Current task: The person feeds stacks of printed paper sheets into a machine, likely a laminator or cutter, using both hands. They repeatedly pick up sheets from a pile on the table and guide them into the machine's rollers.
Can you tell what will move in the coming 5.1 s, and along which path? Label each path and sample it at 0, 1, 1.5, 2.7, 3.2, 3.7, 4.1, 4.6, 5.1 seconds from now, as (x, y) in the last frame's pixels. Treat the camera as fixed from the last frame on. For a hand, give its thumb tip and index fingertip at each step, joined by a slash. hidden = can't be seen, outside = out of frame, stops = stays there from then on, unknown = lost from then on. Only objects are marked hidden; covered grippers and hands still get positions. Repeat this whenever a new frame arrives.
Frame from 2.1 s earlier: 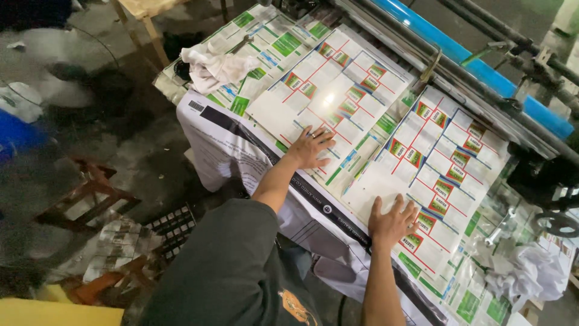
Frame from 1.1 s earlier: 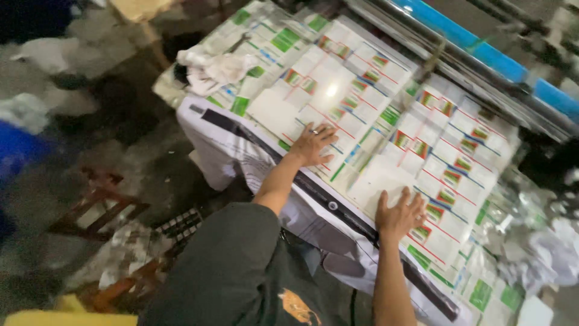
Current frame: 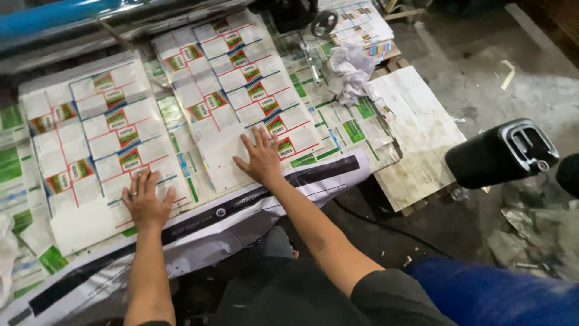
left hand: (173, 189)/(157, 174) (170, 193)/(148, 176) (170, 191)/(144, 172) stops

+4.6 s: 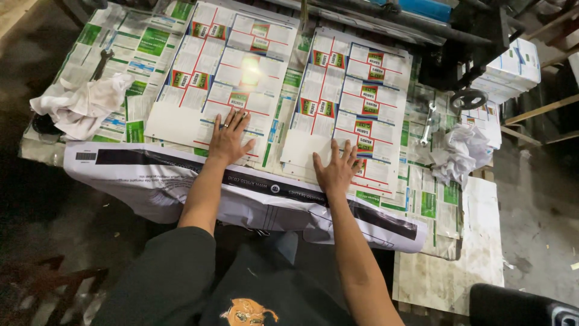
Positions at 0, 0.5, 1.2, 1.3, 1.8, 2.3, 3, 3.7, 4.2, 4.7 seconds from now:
left hand: (254, 141)/(248, 114) (255, 142)/(249, 114) (258, 143)/(251, 116) (257, 144)/(250, 116) (258, 144)/(251, 117) (258, 144)/(253, 116) (262, 145)/(259, 119) (261, 144)/(257, 117) stops
right hand: (314, 155)/(334, 140) (314, 157)/(333, 141) (317, 159)/(337, 144) (317, 158)/(336, 143) (317, 159)/(336, 145) (319, 158)/(339, 144) stops

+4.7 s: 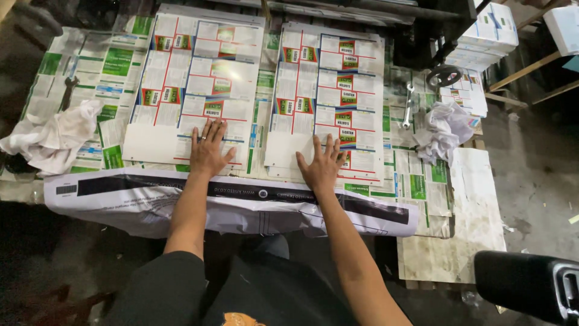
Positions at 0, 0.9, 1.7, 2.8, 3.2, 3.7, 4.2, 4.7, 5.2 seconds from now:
printed paper sheet: (196, 88) (196, 88) (196, 88) (196, 88) (196, 88) (204, 86) (209, 84) (203, 86) (198, 84)
printed paper sheet: (325, 101) (325, 101) (325, 101) (325, 101) (332, 102) (337, 98) (336, 98) (340, 97) (335, 96)
left hand: (234, 149)/(223, 121) (233, 149)/(223, 123) (227, 156)/(209, 132) (218, 169)/(218, 143) (198, 159)/(218, 140) (201, 162)/(218, 137) (206, 157)/(209, 142) (205, 159)/(204, 139) (205, 158)/(203, 137)
right hand: (298, 154)/(316, 136) (297, 154)/(315, 135) (300, 153)/(315, 139) (310, 176)/(317, 146) (309, 184)/(315, 153) (325, 163)/(321, 155) (326, 165)/(323, 151) stops

